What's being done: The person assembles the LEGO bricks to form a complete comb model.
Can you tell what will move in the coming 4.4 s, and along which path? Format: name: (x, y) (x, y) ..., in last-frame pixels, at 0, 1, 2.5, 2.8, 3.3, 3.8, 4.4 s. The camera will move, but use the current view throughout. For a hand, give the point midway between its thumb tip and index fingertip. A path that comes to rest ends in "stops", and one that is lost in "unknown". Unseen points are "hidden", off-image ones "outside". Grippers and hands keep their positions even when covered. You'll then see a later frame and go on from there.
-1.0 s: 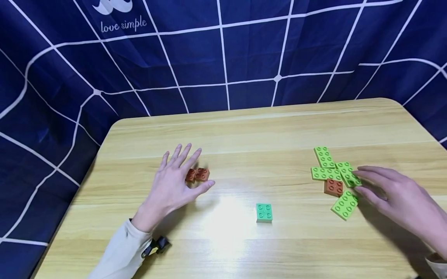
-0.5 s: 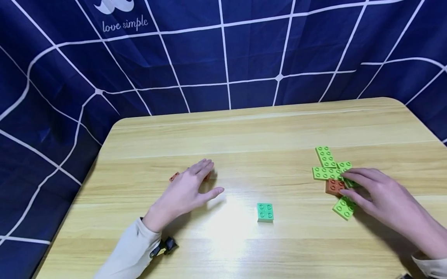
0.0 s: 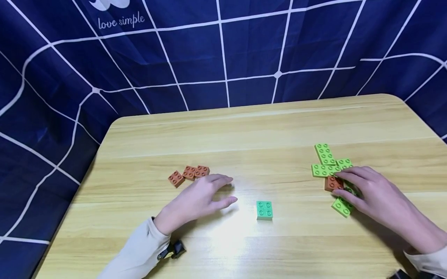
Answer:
green square brick: (264, 210) (264, 210) (264, 199) (266, 200) (265, 203) stops
brown square brick: (334, 184) (333, 184) (299, 181) (283, 187) (267, 194) stops
left hand: (241, 192) (265, 213) (268, 201) (270, 203) (269, 202) (269, 202) (267, 194)
right hand: (341, 184) (338, 184) (304, 180) (289, 188) (273, 199) stops

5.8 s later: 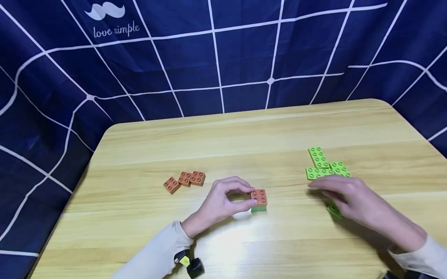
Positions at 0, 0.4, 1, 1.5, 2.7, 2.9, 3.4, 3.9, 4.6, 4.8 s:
brown square brick: (258, 198) (259, 198) (260, 199) (260, 198) (260, 197) (260, 197) (260, 201) (262, 204) stops
lime green rectangular plate: (337, 208) (340, 206) (323, 198) (306, 190) (280, 190) (276, 191) (268, 192) (267, 194) stops
right hand: (323, 191) (345, 200) (327, 198) (311, 191) (289, 188) (284, 190) (276, 191) (274, 194) stops

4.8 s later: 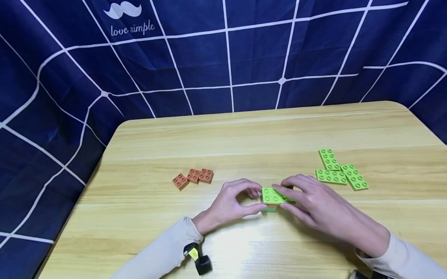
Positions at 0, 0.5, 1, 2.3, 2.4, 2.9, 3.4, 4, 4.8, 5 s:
brown square brick: (181, 181) (181, 181) (181, 181) (181, 181) (181, 181) (181, 181) (182, 181) (187, 179) (249, 190) (256, 195)
left hand: (271, 202) (274, 199) (275, 198) (259, 192) (243, 188) (184, 179) (184, 188) (192, 183) (251, 191) (258, 196)

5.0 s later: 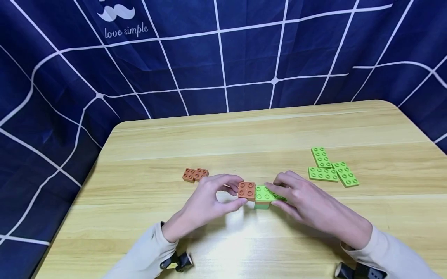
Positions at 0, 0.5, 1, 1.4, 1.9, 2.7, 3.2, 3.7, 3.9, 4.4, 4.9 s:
brown square brick: (247, 191) (258, 192) (259, 191) (258, 190) (258, 191) (258, 191) (259, 193) (260, 192) stops
left hand: (251, 193) (262, 194) (264, 194) (262, 194) (262, 194) (265, 197) stops
right hand: (274, 194) (273, 194) (273, 195) (274, 195) (263, 191) (265, 194) stops

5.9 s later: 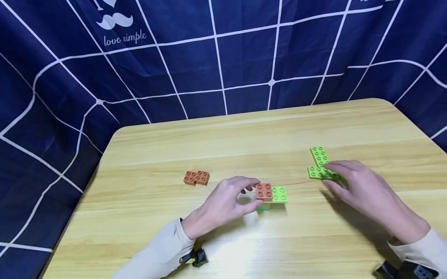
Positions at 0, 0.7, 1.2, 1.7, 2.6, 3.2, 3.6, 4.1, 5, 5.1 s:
lime green rectangular plate: (342, 172) (342, 172) (346, 176) (349, 176) (334, 167) (318, 169) (310, 168) (296, 171) (267, 181) (266, 182)
right hand: (334, 175) (352, 177) (355, 182) (358, 180) (341, 167) (324, 168) (315, 168) (299, 168) (275, 181) (274, 182)

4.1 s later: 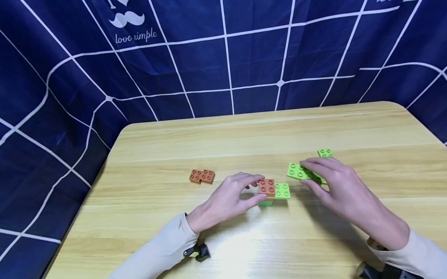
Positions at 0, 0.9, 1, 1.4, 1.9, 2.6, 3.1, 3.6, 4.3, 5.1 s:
lime green rectangular plate: (278, 191) (277, 196) (276, 197) (276, 198) (276, 199) (274, 198) (274, 198) stops
lime green rectangular plate: (305, 174) (276, 182) (275, 183) (274, 185) (277, 185) (276, 185) (276, 185) stops
right hand: (306, 171) (282, 183) (281, 184) stops

